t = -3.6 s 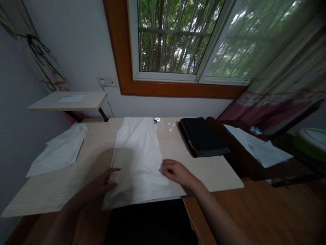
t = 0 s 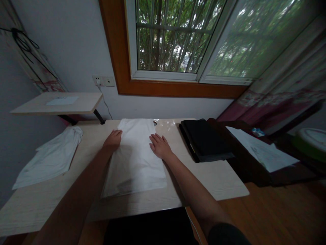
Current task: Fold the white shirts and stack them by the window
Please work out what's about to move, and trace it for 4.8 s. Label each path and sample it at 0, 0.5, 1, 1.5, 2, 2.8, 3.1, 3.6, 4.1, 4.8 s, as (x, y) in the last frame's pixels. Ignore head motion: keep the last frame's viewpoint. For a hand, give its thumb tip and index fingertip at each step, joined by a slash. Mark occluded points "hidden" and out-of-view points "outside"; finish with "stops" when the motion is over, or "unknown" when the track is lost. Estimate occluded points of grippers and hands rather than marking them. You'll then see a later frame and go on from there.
left hand: (120, 138)/(124, 134) (117, 150)/(120, 143) (114, 169)/(110, 168) (113, 173)/(109, 168) (115, 173)/(109, 168) (108, 182)/(102, 172) (104, 193)/(105, 189) (105, 186)/(106, 186) (124, 163)/(125, 153) (107, 161)/(113, 155)
right hand: (151, 144)/(150, 137) (154, 151)/(152, 143) (159, 173)/(155, 162) (159, 179)/(156, 168) (160, 179)/(156, 169) (160, 180)/(157, 172) (161, 180)/(161, 176) (165, 182)/(165, 180) stops

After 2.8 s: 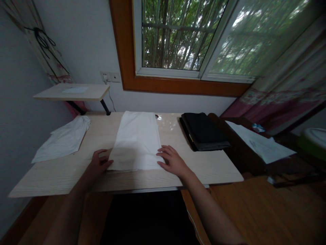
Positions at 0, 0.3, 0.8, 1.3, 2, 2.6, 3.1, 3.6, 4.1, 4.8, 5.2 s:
white shirt: (137, 142) (137, 142) (137, 142) (137, 142) (137, 142) (137, 142) (137, 139) (138, 135) (140, 152) (141, 139) (140, 142)
left hand: (113, 159)/(107, 153) (109, 168)/(109, 167) (110, 164)/(110, 165) (127, 148)/(128, 140) (112, 146)/(118, 142) (116, 154)/(121, 150) (117, 151)/(117, 153) (115, 148)/(109, 156) (107, 166)/(107, 170) (123, 136)/(116, 127) (121, 147)/(116, 132)
right hand: (159, 163)/(157, 156) (160, 162)/(160, 159) (163, 164)/(164, 162) (163, 164)/(163, 162) (164, 163)/(164, 161) (165, 158)/(160, 156) (163, 165)/(159, 156) (165, 157)/(161, 156) (175, 155)/(173, 161) (156, 135)/(159, 128) (158, 153)/(159, 153)

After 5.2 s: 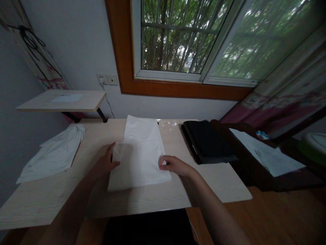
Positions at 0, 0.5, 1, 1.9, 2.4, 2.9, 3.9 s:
white shirt: (140, 156) (141, 174) (141, 167) (142, 178) (142, 172) (141, 165) (140, 174)
left hand: (119, 162)/(114, 143) (117, 170)/(120, 156) (114, 149)/(112, 139) (120, 166)/(122, 152) (114, 142)/(114, 132) (126, 146)/(120, 134) (122, 143)/(119, 135)
right hand: (160, 169)/(160, 168) (163, 175)/(159, 171) (167, 153)/(167, 152) (163, 179)/(161, 177) (169, 145)/(165, 146) unknown

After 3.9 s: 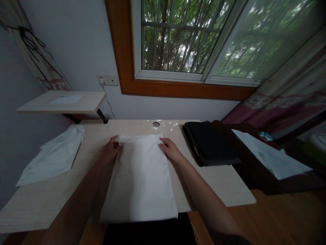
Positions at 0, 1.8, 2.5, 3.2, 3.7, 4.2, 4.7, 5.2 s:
white shirt: (140, 176) (140, 176) (139, 151) (144, 153) (145, 158) (145, 162) stops
left hand: (122, 145)/(119, 136) (124, 164)/(118, 148) (124, 138)/(116, 123) (118, 173)/(121, 156) unknown
right hand: (159, 143)/(159, 139) (161, 166)/(162, 153) (166, 139)/(164, 132) (171, 163)/(168, 159) unknown

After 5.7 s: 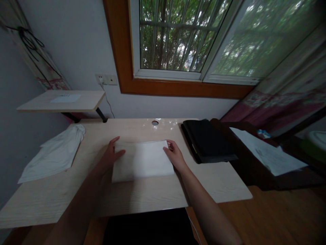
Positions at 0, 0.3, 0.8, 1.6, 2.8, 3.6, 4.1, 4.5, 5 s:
left hand: (125, 150)/(119, 138) (122, 152)/(116, 141) (119, 147)/(114, 139) (138, 155)/(141, 146) (112, 152)/(112, 142) (111, 153)/(114, 143) (109, 153)/(115, 144) (125, 154)/(129, 145) (151, 162)/(151, 151)
right hand: (164, 148)/(166, 142) (163, 147)/(164, 141) (162, 141)/(163, 135) (146, 151)/(144, 141) (172, 147)/(168, 142) (172, 150)/(168, 145) (167, 164)/(162, 156) (165, 165)/(159, 158) (165, 164)/(159, 159)

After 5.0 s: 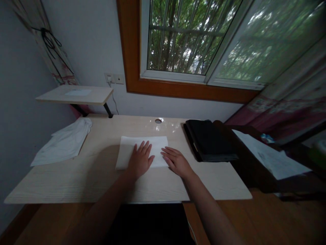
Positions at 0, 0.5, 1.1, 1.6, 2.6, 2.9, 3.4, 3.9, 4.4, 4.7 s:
left hand: (153, 156)/(153, 146) (128, 148)/(129, 140) (127, 149)/(129, 139) (128, 148)/(129, 140) (146, 158)/(145, 147) (124, 161)/(126, 150) (127, 171)/(131, 160) (121, 165)/(130, 157) (122, 161)/(128, 153) (118, 150)/(119, 146)
right hand: (166, 158)/(161, 153) (167, 157)/(160, 153) (134, 151)/(137, 141) (159, 151)/(161, 141) (167, 150)/(165, 142) (167, 150)/(165, 142) (160, 169)/(159, 156) (166, 163)/(160, 156) (171, 153)/(167, 150) (179, 146)/(177, 144)

